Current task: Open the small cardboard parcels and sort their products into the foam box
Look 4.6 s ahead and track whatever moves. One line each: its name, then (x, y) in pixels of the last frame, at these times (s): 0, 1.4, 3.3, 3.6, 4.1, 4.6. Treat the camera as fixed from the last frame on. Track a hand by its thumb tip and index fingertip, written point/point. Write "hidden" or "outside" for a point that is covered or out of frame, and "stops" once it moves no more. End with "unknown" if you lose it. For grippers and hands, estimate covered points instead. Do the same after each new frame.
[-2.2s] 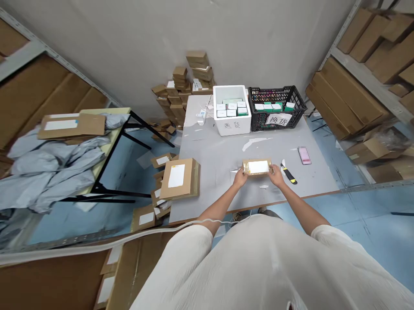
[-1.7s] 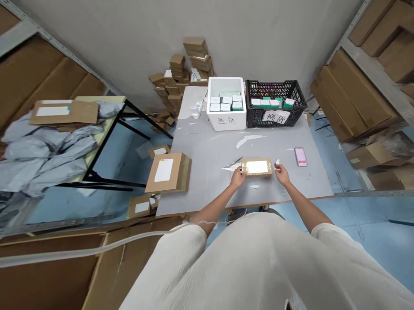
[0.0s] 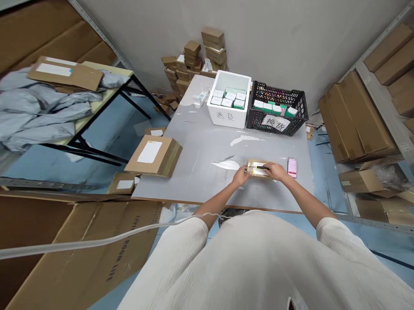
black and yellow utility knife: (261, 167) (261, 167) (286, 170) (286, 173) (285, 173) (277, 172)
left hand: (251, 173)/(248, 166) (250, 174)/(250, 163) (262, 179)/(266, 169) (259, 178)/(265, 171) (260, 178)/(264, 170) (253, 178)/(259, 171)
right hand: (265, 170)/(261, 168) (263, 169)/(262, 169) (287, 173)/(287, 175) (286, 176)/(286, 177) (285, 176)/(285, 177) (278, 174)/(276, 174)

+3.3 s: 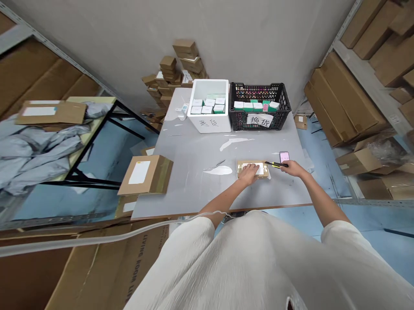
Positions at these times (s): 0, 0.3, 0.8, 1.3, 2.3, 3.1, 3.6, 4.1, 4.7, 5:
small cardboard parcel with white labels: (253, 170) (253, 169) (252, 170) (247, 170) (247, 169) (248, 170) (247, 172) (246, 169) stops
black and yellow utility knife: (278, 164) (278, 167) (278, 168) (270, 168) (270, 173) (275, 171) (255, 161) (258, 168) (268, 166) (270, 167)
left hand: (257, 178)/(260, 167) (254, 176)/(259, 169) (256, 177)/(258, 168) (248, 178)/(253, 170) (249, 170)/(253, 163) (251, 170)/(253, 163) (243, 178)/(242, 176) (250, 172)/(243, 164) (242, 178)/(249, 168) (252, 176)/(254, 168)
right hand: (281, 167)/(281, 169) (280, 170)/(280, 171) (280, 170)/(280, 172) (272, 169)/(271, 170) (273, 174)/(271, 174) (277, 174)/(277, 167) (256, 165)/(255, 162) (255, 171)/(257, 171) (269, 166)/(268, 169) (271, 170)/(271, 170)

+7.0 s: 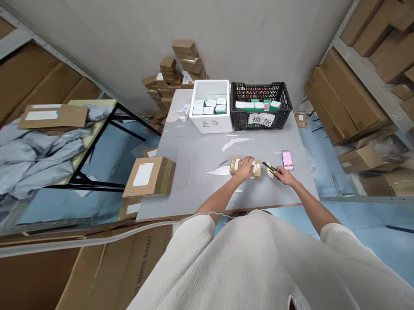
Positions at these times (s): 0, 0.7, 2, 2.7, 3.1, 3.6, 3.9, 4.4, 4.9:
small cardboard parcel with white labels: (246, 167) (246, 168) (251, 175) (252, 173) (253, 170) stops
black and yellow utility knife: (271, 169) (268, 172) (267, 165) (269, 165) (269, 165) (255, 167) stops
left hand: (252, 166)/(255, 160) (251, 168)/(255, 160) (241, 169)/(236, 161) (242, 176)/(236, 165) (241, 172)/(238, 164) (243, 173)/(242, 164) stops
right hand: (274, 171)/(274, 172) (270, 176)/(267, 171) (267, 168)/(267, 167) (268, 169)/(269, 169) (268, 165)/(269, 165) (257, 169)/(255, 169) (255, 168)/(254, 168) stops

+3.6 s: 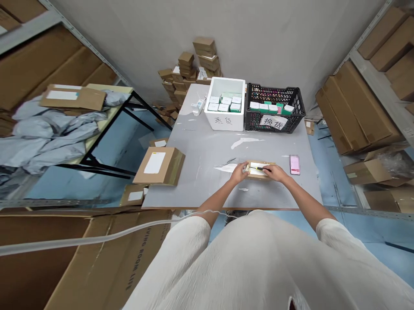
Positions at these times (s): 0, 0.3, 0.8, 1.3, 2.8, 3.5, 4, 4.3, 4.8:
black and yellow utility knife: (262, 168) (261, 168) (260, 168) (260, 168) (292, 171) (283, 175) (279, 170) (279, 170) (279, 176)
left hand: (249, 172)/(248, 163) (249, 172)/(249, 163) (250, 172)/(249, 163) (248, 173)/(251, 163) (248, 174)/(254, 165) (260, 178)/(264, 173) stops
right hand: (264, 170)/(261, 170) (262, 169)/(260, 169) (262, 169)/(261, 169) (261, 168)/(261, 171) (292, 175)/(294, 177) (285, 177)/(284, 177) (283, 171)/(279, 170) (282, 171)/(279, 172) (281, 177)/(278, 178)

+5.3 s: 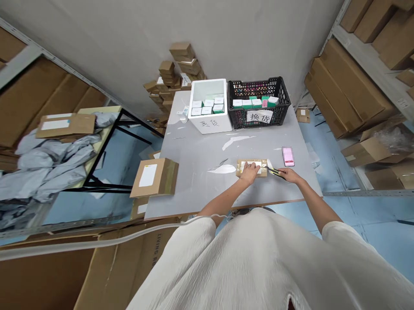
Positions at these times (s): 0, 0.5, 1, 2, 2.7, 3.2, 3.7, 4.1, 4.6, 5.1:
black and yellow utility knife: (275, 169) (275, 168) (275, 172) (278, 162) (261, 162) (264, 160) (267, 162) (270, 163) (272, 163) (274, 169)
left hand: (254, 176)/(259, 169) (255, 168)/(258, 161) (254, 168)/(259, 161) (255, 170)/(258, 161) (245, 171)/(246, 167) (260, 174)/(253, 159) (250, 175)/(256, 162) (251, 174)/(256, 166) stops

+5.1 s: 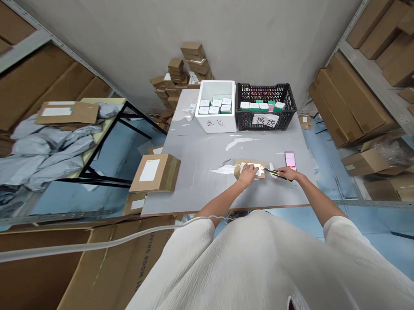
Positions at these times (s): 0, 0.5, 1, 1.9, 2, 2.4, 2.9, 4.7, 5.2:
left hand: (251, 177)/(258, 170) (256, 176)/(258, 165) (252, 170)/(256, 163) (251, 171)/(256, 162) (250, 171)/(256, 162) (253, 171)/(254, 163) (253, 173)/(254, 164) (243, 173)/(239, 166) (242, 176)/(243, 167)
right hand: (275, 174)/(277, 176) (277, 171)/(279, 173) (277, 177)/(274, 173) (277, 178)/(274, 171) (276, 178)/(273, 171) (280, 173)/(279, 167) (278, 173)/(278, 169) (267, 178)/(265, 170) (265, 177)/(267, 168)

